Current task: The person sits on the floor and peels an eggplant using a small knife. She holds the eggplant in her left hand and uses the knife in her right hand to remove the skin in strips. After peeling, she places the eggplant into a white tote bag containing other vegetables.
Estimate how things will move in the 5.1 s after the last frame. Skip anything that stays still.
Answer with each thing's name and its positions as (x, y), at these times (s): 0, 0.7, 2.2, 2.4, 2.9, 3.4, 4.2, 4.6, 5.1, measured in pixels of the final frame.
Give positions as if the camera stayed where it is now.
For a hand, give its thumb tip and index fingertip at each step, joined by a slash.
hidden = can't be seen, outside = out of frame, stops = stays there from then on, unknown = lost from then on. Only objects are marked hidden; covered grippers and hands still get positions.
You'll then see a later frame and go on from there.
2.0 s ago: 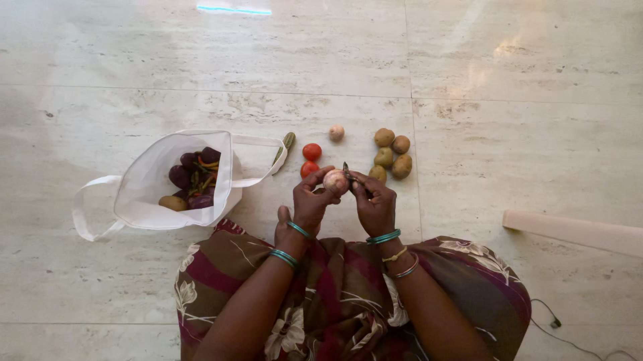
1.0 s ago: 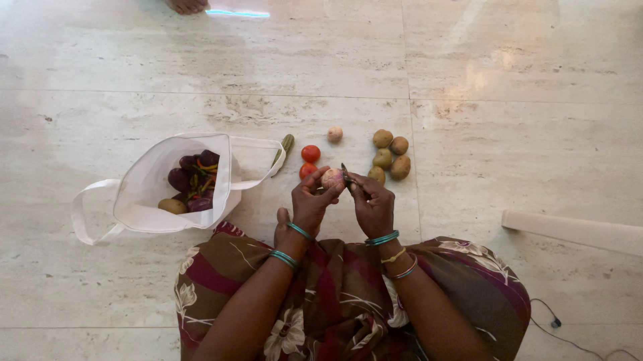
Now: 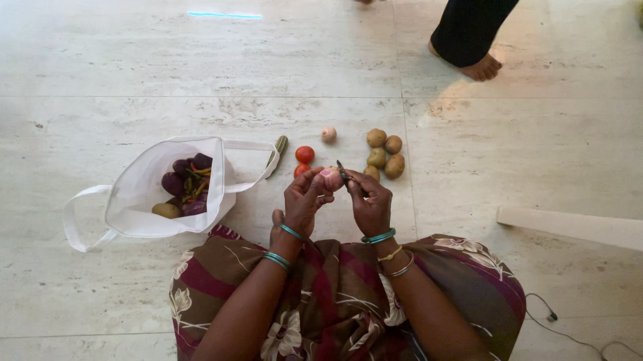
large pink onion: (331, 178) (330, 182) (332, 184) (338, 187) (336, 185) (331, 189) (337, 183) (302, 131) (307, 139)
small green plaid cloth: (344, 173) (342, 174) (340, 174) (341, 173) (341, 172) (335, 176) (346, 175) (372, 166) (370, 166)
left hand: (320, 176)/(324, 169) (336, 187)/(323, 167) (336, 190)/(328, 170) (341, 194)/(335, 174) (334, 192)/(328, 172) (340, 199)/(328, 172) (337, 187)/(333, 169) (308, 130)/(294, 120) (309, 138)/(302, 128)
right hand: (350, 182)/(347, 169) (350, 183)/(347, 171) (347, 183)/(344, 171) (352, 182)/(348, 170) (353, 180)/(346, 164) (348, 189)/(339, 171) (356, 180)/(348, 169) (382, 171)/(380, 158) (381, 169)/(379, 156)

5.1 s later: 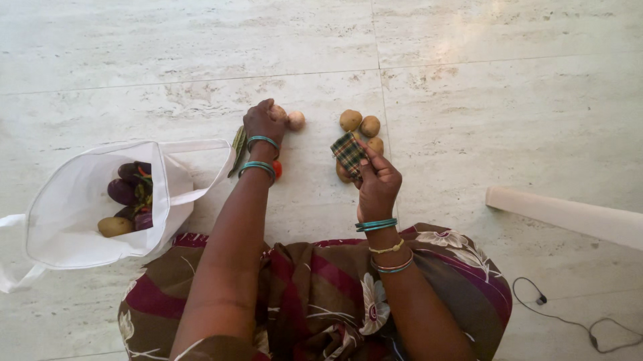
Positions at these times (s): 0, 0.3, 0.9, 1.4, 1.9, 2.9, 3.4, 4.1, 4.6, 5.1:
large pink onion: (278, 114) (277, 116) (275, 129) stops
small green plaid cloth: (349, 153) (347, 154) (351, 158) (355, 162) (352, 163) (297, 185) (298, 182) (297, 187) (310, 183) (322, 179)
purple eggplant with long stem: (144, 221) (144, 221) hidden hidden hidden (293, 182) (297, 178) (292, 175) (306, 183) (316, 190)
left hand: (280, 112)/(271, 100) (283, 119)/(268, 100) (166, 131)/(164, 128) (159, 190)/(134, 190) (167, 201)/(133, 197) (271, 182)/(288, 167) (290, 182)/(294, 167) (286, 178)/(291, 165) (302, 186)/(303, 170) (313, 196)/(315, 176)
right hand: (362, 157)/(359, 140) (360, 157)/(356, 141) (363, 162)/(360, 142) (367, 164)/(362, 148) (364, 166)/(359, 148) (311, 197)/(302, 181) (312, 202)/(299, 184) (305, 202)/(297, 190) (320, 192)/(311, 179) (330, 186)/(321, 173)

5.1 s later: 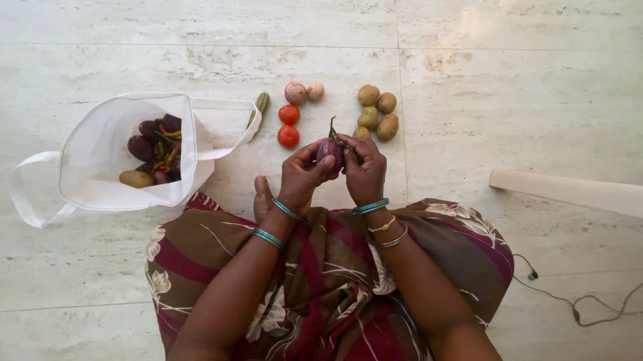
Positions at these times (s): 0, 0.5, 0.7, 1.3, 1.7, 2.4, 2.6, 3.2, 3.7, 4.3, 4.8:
small green plaid cloth: (339, 142) (323, 142) (330, 137) (327, 141) (341, 142) (335, 141) (323, 144) (330, 139) (341, 142) (336, 138) (329, 138)
purple eggplant with long stem: (330, 155) (312, 140) (324, 151) (312, 140) (327, 148) (323, 147) (313, 141) (318, 141) (328, 151) (327, 149) (318, 143)
left hand: (329, 158)/(330, 141) (309, 142)/(310, 128) (321, 149)/(321, 132) (315, 145)/(318, 134) (326, 153)/(327, 135) (325, 152)/(322, 135) (307, 141)/(308, 131) (308, 142)/(312, 131) (327, 154)/(324, 134) (326, 152)/(327, 133) (311, 141)/(318, 127)
right hand: (346, 149)/(339, 136) (324, 159)/(317, 144) (338, 149)/(332, 133) (330, 156)/(323, 140) (344, 146)/(339, 131) (343, 151)/(337, 133) (325, 161)/(318, 144) (333, 154)/(329, 135) (346, 149)/(341, 131) (344, 149)/(339, 133) (333, 154)/(328, 137)

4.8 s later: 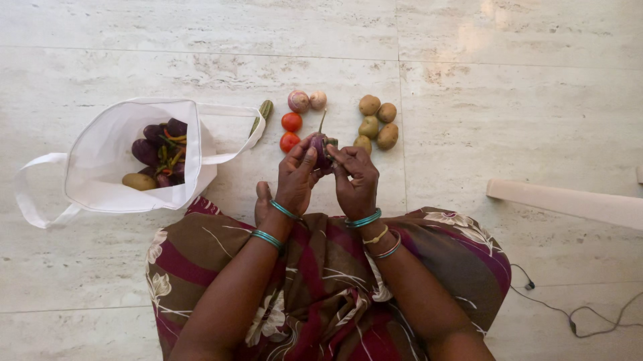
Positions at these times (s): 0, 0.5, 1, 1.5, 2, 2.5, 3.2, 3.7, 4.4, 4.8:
small green plaid cloth: (331, 146) (335, 145) (330, 148) (319, 153) (333, 147) (323, 149) (324, 146) (330, 143) stops
left hand: (313, 149)/(319, 135) (322, 154)/(329, 142) (316, 150)/(327, 144) (298, 145)/(312, 142) (315, 150)/(322, 139) (307, 145)/(316, 136) (308, 145)/(311, 132) (313, 147)/(319, 135) (307, 142)/(318, 134) (318, 146)/(322, 135)
right hand: (334, 162)/(329, 145) (341, 156)/(337, 141) (337, 161)/(331, 144) (325, 168)/(317, 151) (339, 160)/(333, 140) (325, 165)/(318, 150) (328, 163)/(321, 150) (337, 156)/(331, 139) (337, 155)/(333, 136) (334, 158)/(327, 143)

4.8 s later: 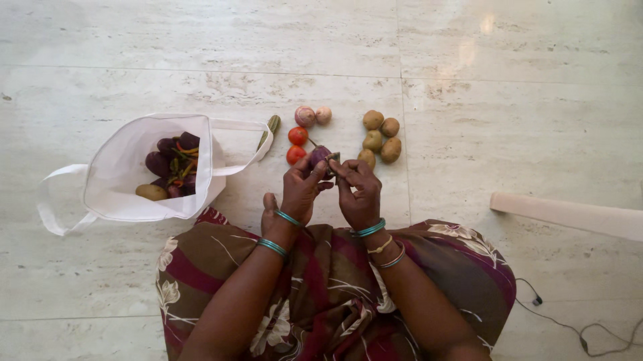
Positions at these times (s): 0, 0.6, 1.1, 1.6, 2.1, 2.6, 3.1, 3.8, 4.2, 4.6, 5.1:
purple eggplant with long stem: (320, 161) (318, 165) (326, 164) (331, 168) (320, 162) (332, 164) (332, 167) (328, 168) (331, 169) (320, 168) (326, 173)
right hand: (338, 174)/(332, 159) (335, 176)/(328, 159) (344, 171)/(339, 154) (347, 169)/(343, 152) (335, 175)/(329, 160) (349, 167)/(346, 152) (348, 168)/(343, 152) (341, 169)/(335, 155) (345, 168)/(340, 153) (332, 179)/(322, 164) (338, 173)/(332, 160)

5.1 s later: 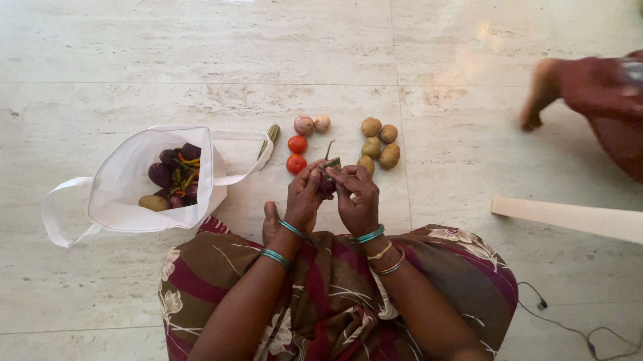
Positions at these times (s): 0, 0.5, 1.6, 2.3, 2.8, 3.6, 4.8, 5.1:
purple eggplant with long stem: (325, 182) (333, 183) (315, 173) (313, 169) (319, 171) (315, 172) (317, 171) (328, 177)
left hand: (315, 170)/(326, 162) (323, 173)/(334, 164) (304, 167)/(312, 158) (308, 167)/(311, 156) (310, 169)/(316, 158) (313, 170)/(316, 163) (317, 172)/(322, 163) (328, 179)/(328, 163)

